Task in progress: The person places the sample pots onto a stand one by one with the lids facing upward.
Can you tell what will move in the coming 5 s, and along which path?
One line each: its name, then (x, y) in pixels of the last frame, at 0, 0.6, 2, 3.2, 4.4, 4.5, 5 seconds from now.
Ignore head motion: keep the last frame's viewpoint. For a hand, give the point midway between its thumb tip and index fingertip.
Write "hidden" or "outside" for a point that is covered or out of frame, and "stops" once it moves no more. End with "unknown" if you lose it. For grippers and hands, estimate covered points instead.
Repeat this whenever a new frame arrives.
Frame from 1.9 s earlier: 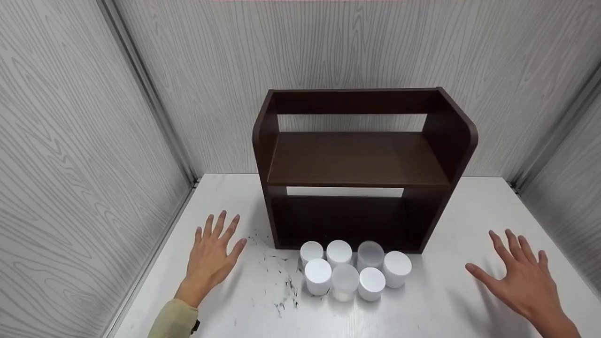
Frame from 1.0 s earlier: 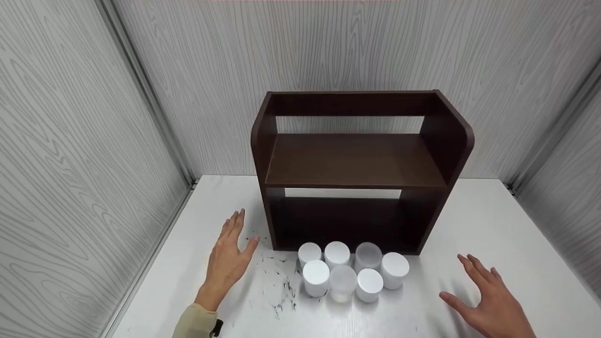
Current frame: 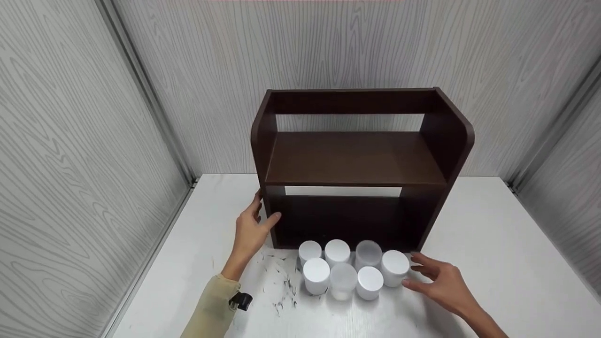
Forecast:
white lidded sample pot: (394, 268) (394, 268) (397, 268) (397, 269) (404, 260) (403, 259) (396, 248)
right hand: (401, 262) (396, 259) (395, 259) (397, 259) (403, 251) (402, 249) (397, 238)

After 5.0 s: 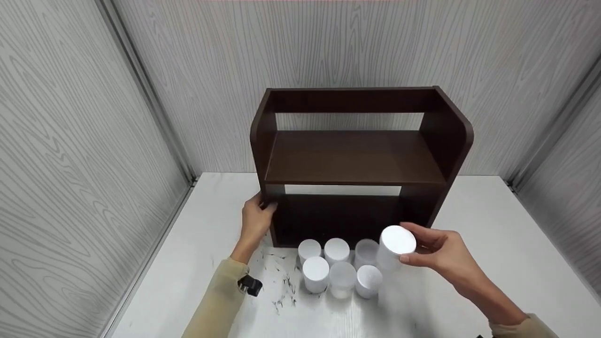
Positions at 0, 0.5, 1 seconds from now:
white lidded sample pot: (395, 247) (387, 220) (371, 186)
right hand: (396, 237) (387, 209) (371, 173)

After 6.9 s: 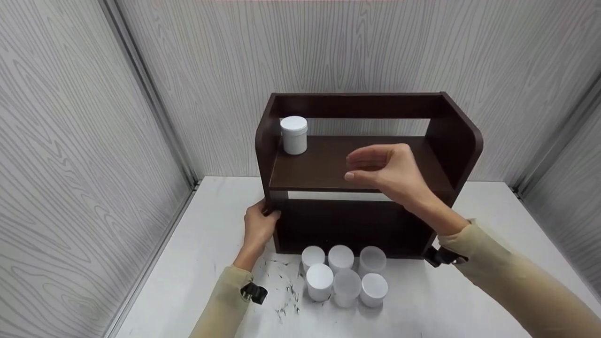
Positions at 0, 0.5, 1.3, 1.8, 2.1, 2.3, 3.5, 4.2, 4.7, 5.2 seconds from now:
right hand: (344, 164) (370, 215) (385, 282) (383, 286) (379, 286) stops

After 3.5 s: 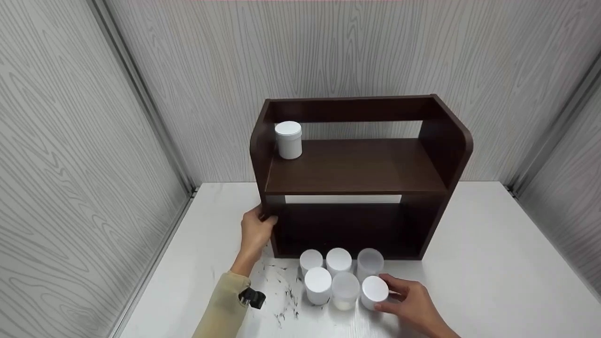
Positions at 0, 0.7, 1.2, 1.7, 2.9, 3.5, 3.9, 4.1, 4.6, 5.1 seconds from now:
small white lidded sample pot: (374, 293) (377, 295) (377, 297) (377, 297) (380, 295) (381, 287) (379, 276) (380, 269) (378, 249) (367, 228)
right hand: (373, 283) (374, 286) (375, 287) (374, 288) (377, 286) (378, 277) (377, 266) (378, 258) (376, 238) (364, 216)

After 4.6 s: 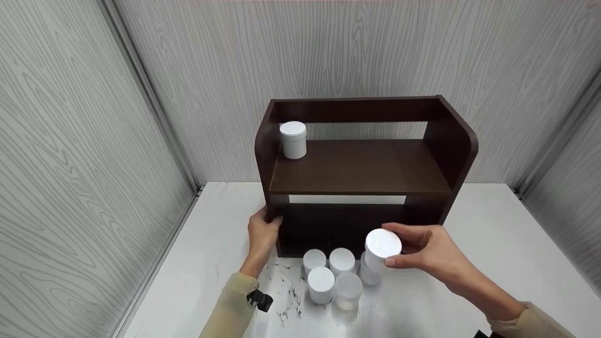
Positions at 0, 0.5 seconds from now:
small white lidded sample pot: (381, 250) (371, 228)
right hand: (379, 239) (368, 217)

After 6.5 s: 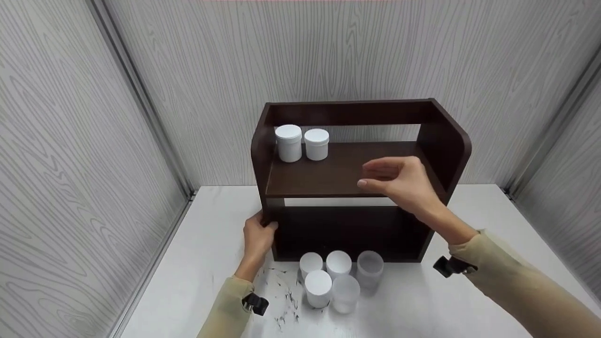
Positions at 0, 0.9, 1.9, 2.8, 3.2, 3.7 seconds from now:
right hand: (357, 172) (379, 239) (382, 264) (381, 264) (379, 258) (374, 257)

